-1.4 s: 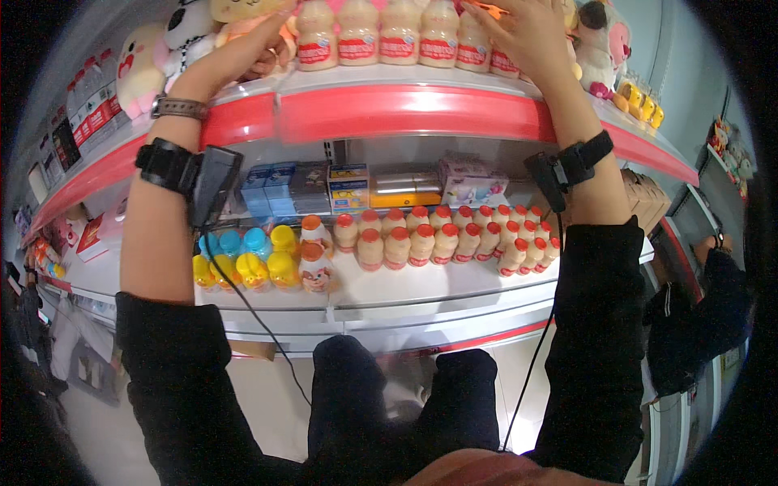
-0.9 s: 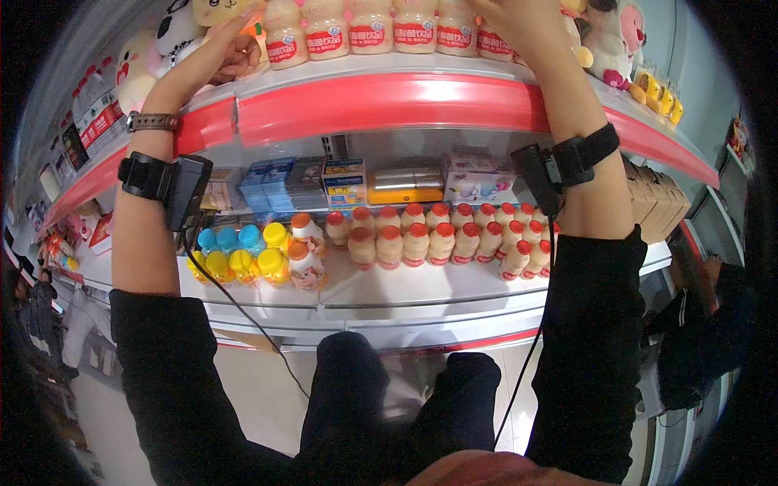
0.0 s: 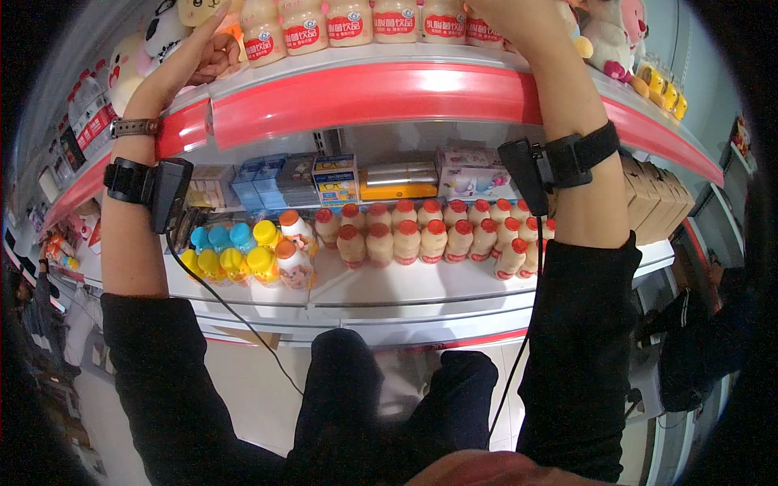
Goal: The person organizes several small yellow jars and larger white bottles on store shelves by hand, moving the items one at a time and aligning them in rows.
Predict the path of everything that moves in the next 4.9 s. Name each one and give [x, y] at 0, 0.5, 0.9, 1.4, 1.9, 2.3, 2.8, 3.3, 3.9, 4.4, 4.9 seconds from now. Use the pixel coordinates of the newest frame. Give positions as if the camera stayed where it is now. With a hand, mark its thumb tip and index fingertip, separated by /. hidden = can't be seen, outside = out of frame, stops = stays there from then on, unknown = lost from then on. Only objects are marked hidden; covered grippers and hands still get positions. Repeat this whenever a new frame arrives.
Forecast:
left hand: [218, 18]/[231, 49] [212, 17]/[228, 37] [212, 19]/[228, 33] [213, 20]/[228, 36] [210, 16]/[223, 25] [209, 26]/[222, 18] [210, 19]/[224, 27] [215, 18]/[228, 18] [216, 15]/[233, 29] [216, 25]/[230, 24] [242, 12]/[240, 56]

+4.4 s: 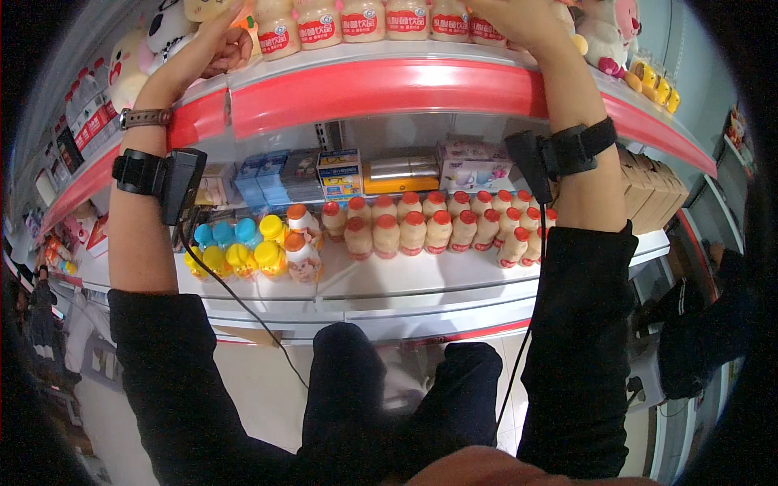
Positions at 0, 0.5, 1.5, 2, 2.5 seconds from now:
left hand: [219, 21]/[232, 20] [248, 8]/[245, 52] outside/[269, 28] outside/[270, 25] outside/[273, 11]
right hand: outside outside [518, 262]/[535, 256] [525, 244]/[539, 216] [510, 242]/[537, 224]

